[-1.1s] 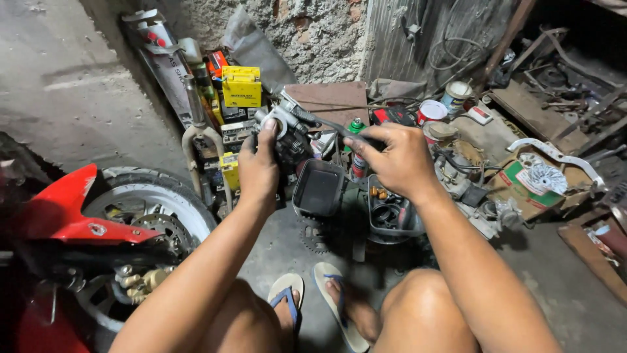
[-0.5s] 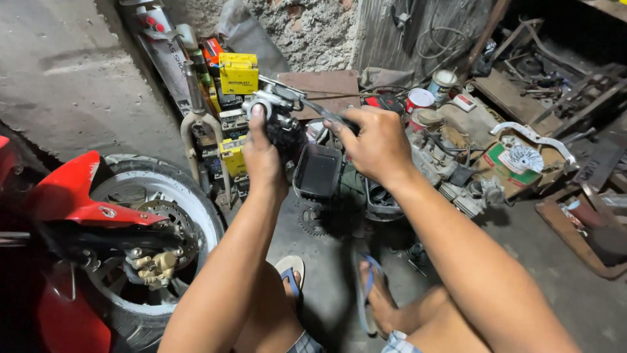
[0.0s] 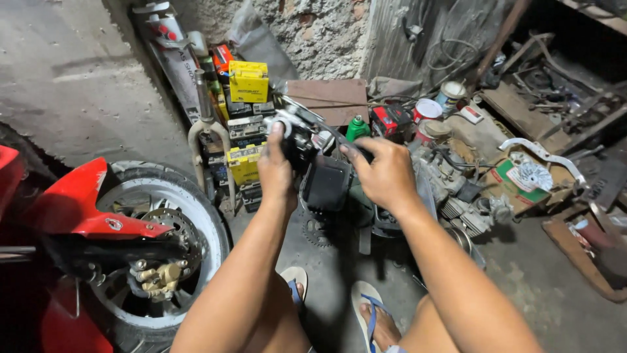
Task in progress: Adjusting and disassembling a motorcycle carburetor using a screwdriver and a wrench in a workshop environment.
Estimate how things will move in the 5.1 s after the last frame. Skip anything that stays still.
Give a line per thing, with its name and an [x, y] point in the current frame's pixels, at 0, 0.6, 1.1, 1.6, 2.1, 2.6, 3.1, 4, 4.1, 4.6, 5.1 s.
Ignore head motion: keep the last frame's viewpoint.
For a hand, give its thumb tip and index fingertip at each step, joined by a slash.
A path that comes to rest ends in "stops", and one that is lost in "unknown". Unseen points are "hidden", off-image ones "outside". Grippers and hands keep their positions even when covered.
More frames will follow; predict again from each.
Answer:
metal carburetor: [294, 136] [301, 145] [313, 157] [316, 160] [315, 161] [314, 155] [307, 154] [313, 156] [315, 152] [318, 152] [339, 160]
dark metal wrench: [328, 130] [335, 151] [347, 157] [347, 160] [344, 154] [349, 156] [344, 159] [349, 159] [349, 158] [354, 160] [365, 139]
left hand: [276, 124]/[284, 133] [292, 131]/[290, 146] [301, 149]/[287, 163] [312, 139]/[296, 157] [326, 152]/[307, 151] [327, 152]/[303, 148] [309, 149]/[293, 148] [337, 167]/[297, 145] [337, 168]/[293, 141] [329, 176]/[297, 135] [344, 194]/[321, 150]
right hand: [350, 150]/[349, 146] [354, 163]/[349, 162] [362, 172]/[354, 174] [361, 172]/[354, 171] [357, 174]/[351, 167] [361, 165]/[355, 167] [357, 168]/[353, 171] [359, 168]/[353, 174] [357, 166]/[352, 171] [366, 170]/[361, 179] [359, 157]/[359, 154]

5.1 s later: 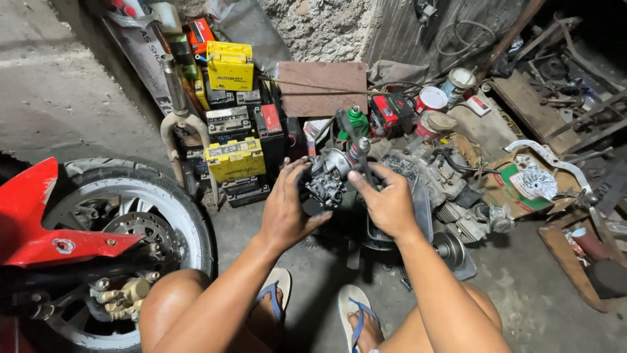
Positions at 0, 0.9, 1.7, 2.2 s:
metal carburetor: [327, 177] [314, 176] [281, 163] [284, 166]
dark metal wrench: [360, 153] [346, 165] [333, 177] [332, 173]
left hand: [332, 214]/[306, 166] [300, 158]/[309, 162] [281, 165]/[260, 165] [300, 165]/[268, 150]
right hand: [350, 173]/[351, 169] [343, 176]/[343, 167] [348, 191]/[345, 194] [343, 184]/[339, 186]

